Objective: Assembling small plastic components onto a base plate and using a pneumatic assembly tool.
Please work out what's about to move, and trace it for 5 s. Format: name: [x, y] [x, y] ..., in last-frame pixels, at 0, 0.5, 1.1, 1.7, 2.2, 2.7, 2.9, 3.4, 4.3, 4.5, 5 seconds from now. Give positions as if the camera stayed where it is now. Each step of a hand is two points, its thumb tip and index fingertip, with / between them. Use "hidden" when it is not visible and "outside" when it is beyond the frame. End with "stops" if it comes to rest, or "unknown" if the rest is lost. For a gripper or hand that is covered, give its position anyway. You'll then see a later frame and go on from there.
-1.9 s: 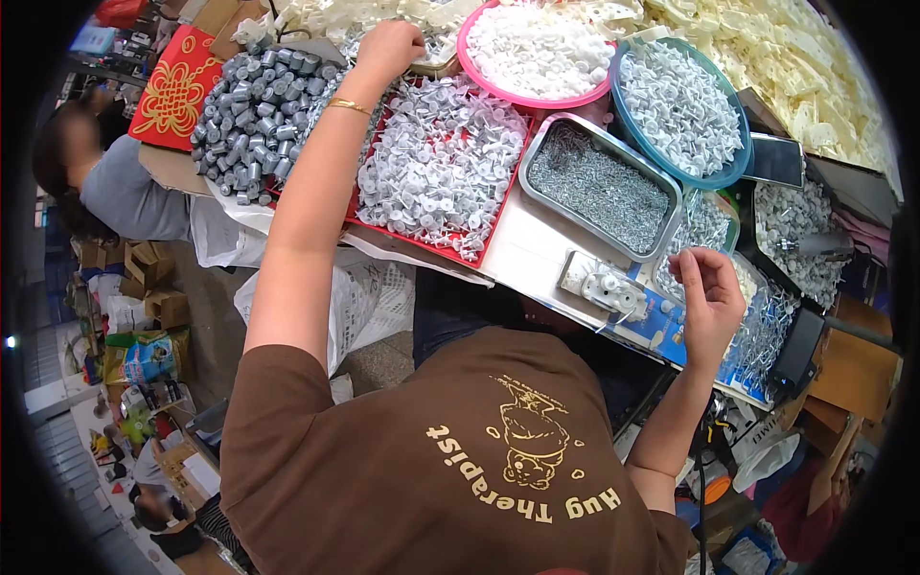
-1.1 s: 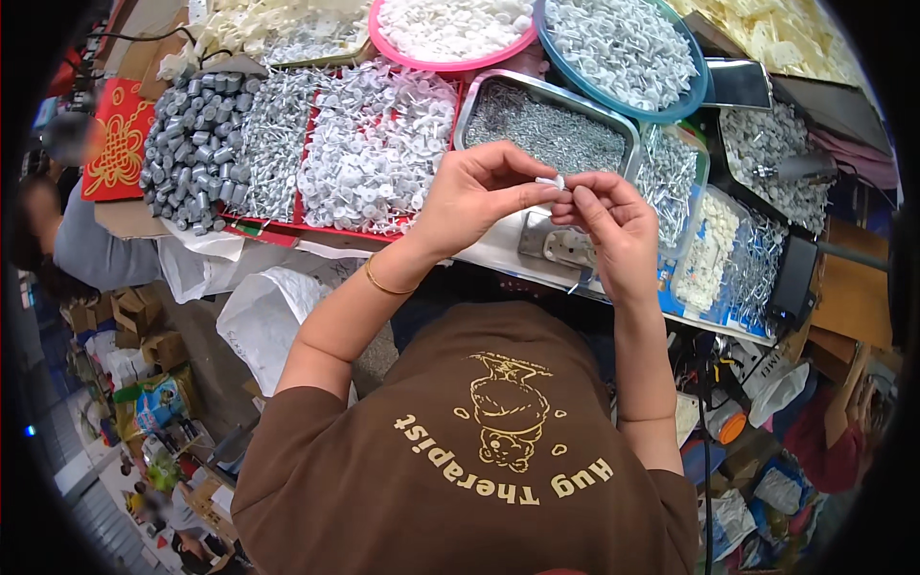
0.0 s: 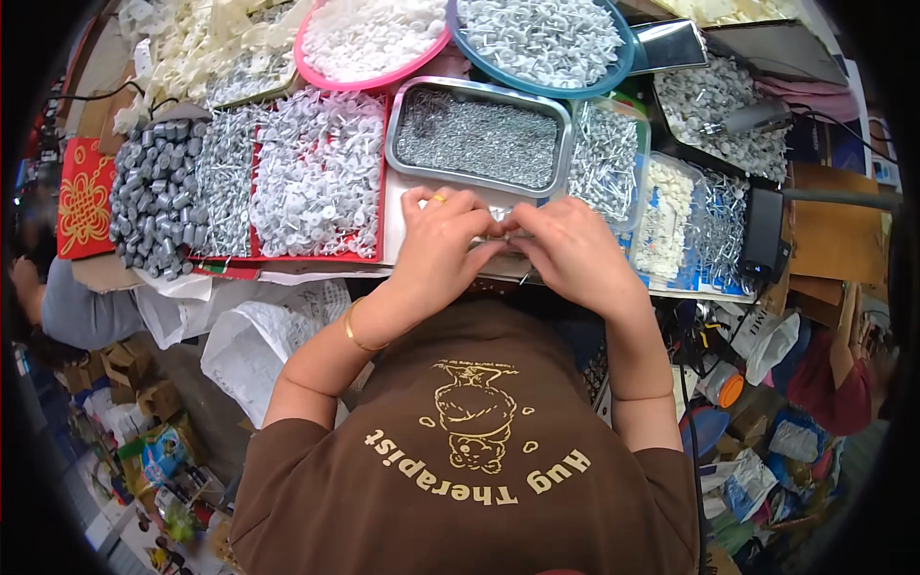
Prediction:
white perforated plastic cover: hidden hidden hidden hidden hidden hidden hidden hidden [595, 67] [605, 111] [614, 152]
small white plastic gear: hidden [678, 128] [628, 177] [540, 255] [521, 231] hidden hidden hidden hidden hidden hidden
left hand: [494, 248]/[491, 237] [224, 199]/[217, 196] [212, 186]/[208, 186] [387, 192]/[395, 178] [473, 239]/[495, 223] [497, 252]/[490, 237] [495, 245]/[485, 213] [174, 210]/[155, 209] [180, 207]/[168, 203] [172, 207]/[164, 202] [546, 260]/[545, 222]
right hand: [518, 243]/[518, 232] [683, 125]/[687, 116] [677, 158]/[677, 151] [551, 258]/[557, 251] [528, 238]/[536, 230] [546, 137]/[553, 125] outside outside [624, 77]/[620, 62] [635, 121]/[628, 92] [607, 166]/[595, 151]

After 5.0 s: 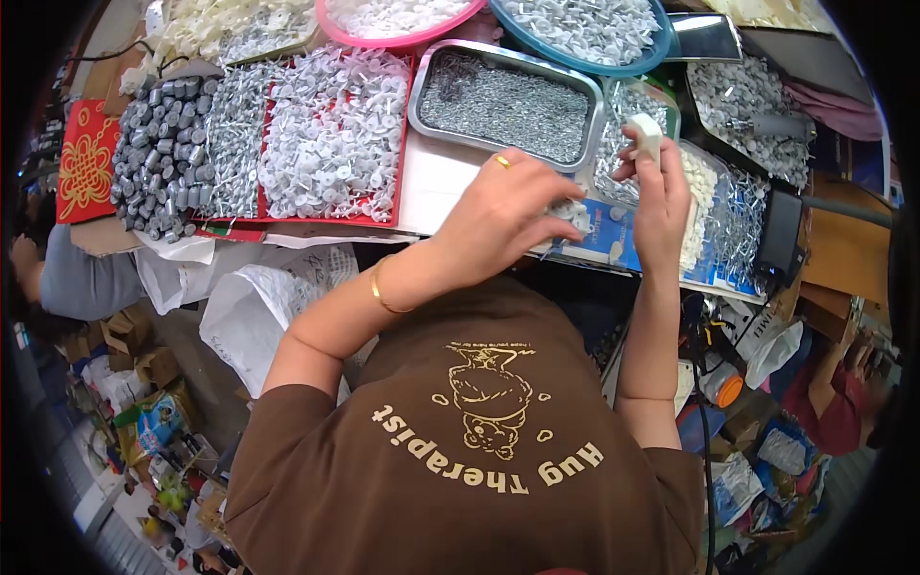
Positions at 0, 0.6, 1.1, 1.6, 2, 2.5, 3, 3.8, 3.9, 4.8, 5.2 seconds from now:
white perforated plastic cover: [645, 135] [602, 220] [629, 192] [545, 208] [551, 211] stops
left hand: [572, 238]/[574, 198] [573, 247]/[562, 209] [569, 247]/[559, 191] [511, 221]/[502, 206] [534, 235]/[538, 184] [530, 234]/[534, 190] [535, 235]/[539, 187] [533, 240]/[540, 194] [535, 241]/[543, 198] [510, 222]/[532, 192] [535, 231]/[520, 195]
right hand: [638, 149]/[626, 133] [583, 217]/[596, 208] [640, 211]/[633, 196] [543, 229]/[557, 192] [571, 235]/[580, 193] [572, 237]/[576, 197] [566, 237]/[574, 198] [570, 235]/[577, 197] [570, 233]/[574, 196] [543, 269]/[559, 244] [539, 250]/[557, 242]

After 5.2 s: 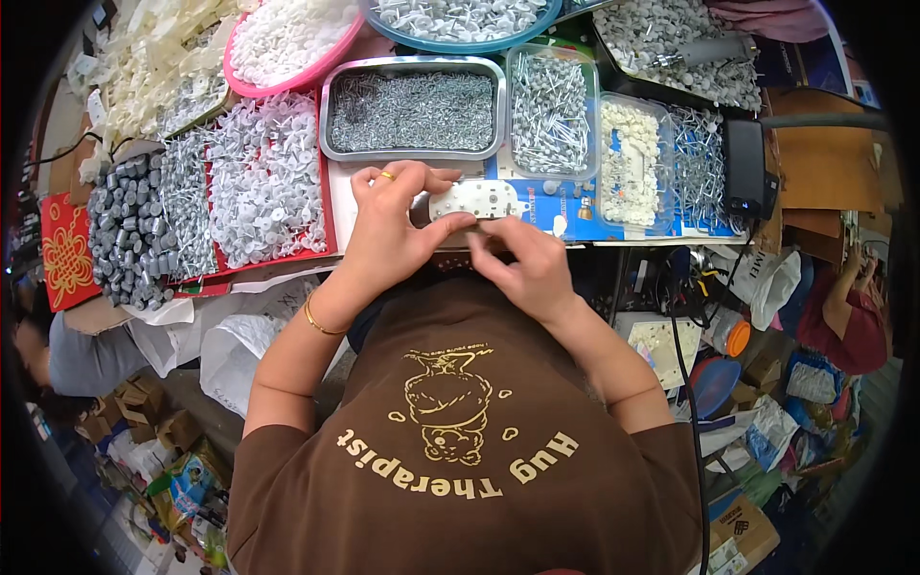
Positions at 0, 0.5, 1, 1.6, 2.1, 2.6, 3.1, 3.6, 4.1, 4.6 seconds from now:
tiny white plastic cap: hidden hidden [575, 180] [507, 215] hidden hidden hidden hidden hidden hidden
left hand: [466, 224]/[441, 192] [444, 220]/[442, 186] [411, 127]/[404, 126] [435, 205]/[431, 200] [435, 129]/[428, 124] [429, 118]/[420, 116] [438, 188]/[423, 186] [449, 198]/[436, 196] [440, 225]/[437, 221] [402, 143]/[403, 143]
right hand: [478, 242]/[492, 229] [619, 150]/[622, 146] [586, 189]/[589, 178] [531, 227]/[519, 217] [462, 132]/[472, 120] [480, 133]/[490, 128] [461, 176]/[458, 159] [470, 188]/[471, 181] [524, 188]/[530, 187] [530, 133]/[536, 128]

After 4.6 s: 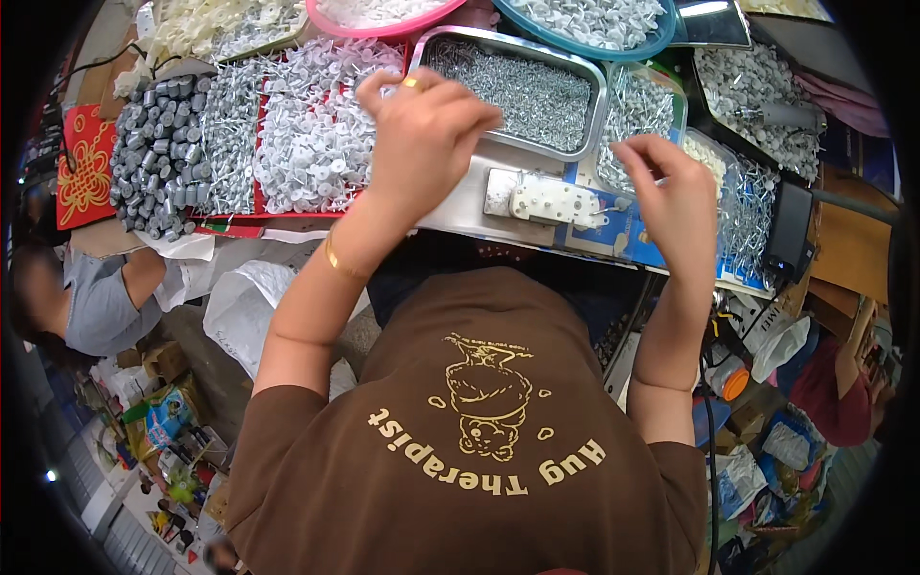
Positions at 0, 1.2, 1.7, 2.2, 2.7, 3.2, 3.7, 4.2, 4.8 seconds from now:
gray powered screwdriver: [788, 115] [788, 115] [788, 115] [793, 114] [795, 108] [813, 171] [787, 278] [759, 278] [763, 223]
white perforated plastic cover: [556, 200] [556, 200] [556, 200] [556, 200] [556, 200] [556, 200] [572, 205] [585, 209] [559, 198]
left hand: [492, 123]/[494, 124] [538, 222]/[557, 213] [545, 224]/[549, 215] [517, 179]/[546, 171] [518, 239]/[538, 212] [566, 212]/[562, 199] [593, 241]/[580, 227] [581, 228]/[588, 194] [543, 220]/[545, 178]
right hand: [623, 149]/[627, 146] [561, 126]/[568, 120] [596, 189]/[606, 190] [765, 89]/[806, 115] [758, 87]/[810, 118] [833, 146]/[801, 119] [792, 304]/[690, 183] [727, 289]/[649, 198] [762, 243]/[658, 153]

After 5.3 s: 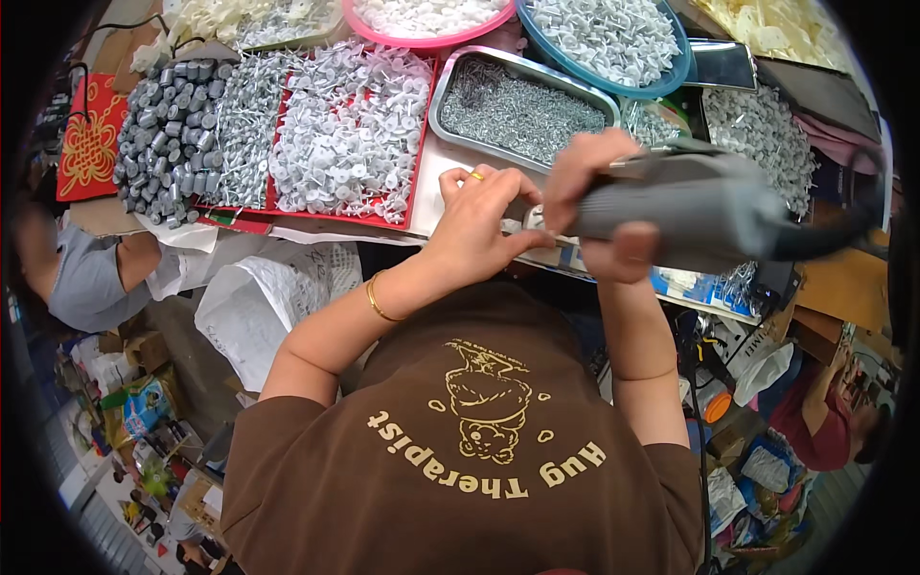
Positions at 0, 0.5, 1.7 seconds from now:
gray powered screwdriver: [676, 208] [619, 276] [792, 154]
white perforated plastic cover: [535, 218] hidden [241, 300]
left hand: [547, 239]/[531, 206] [537, 236]/[540, 202] [212, 293]/[216, 280]
right hand: [681, 250]/[582, 176] [596, 300]/[548, 216] [800, 160]/[791, 150]

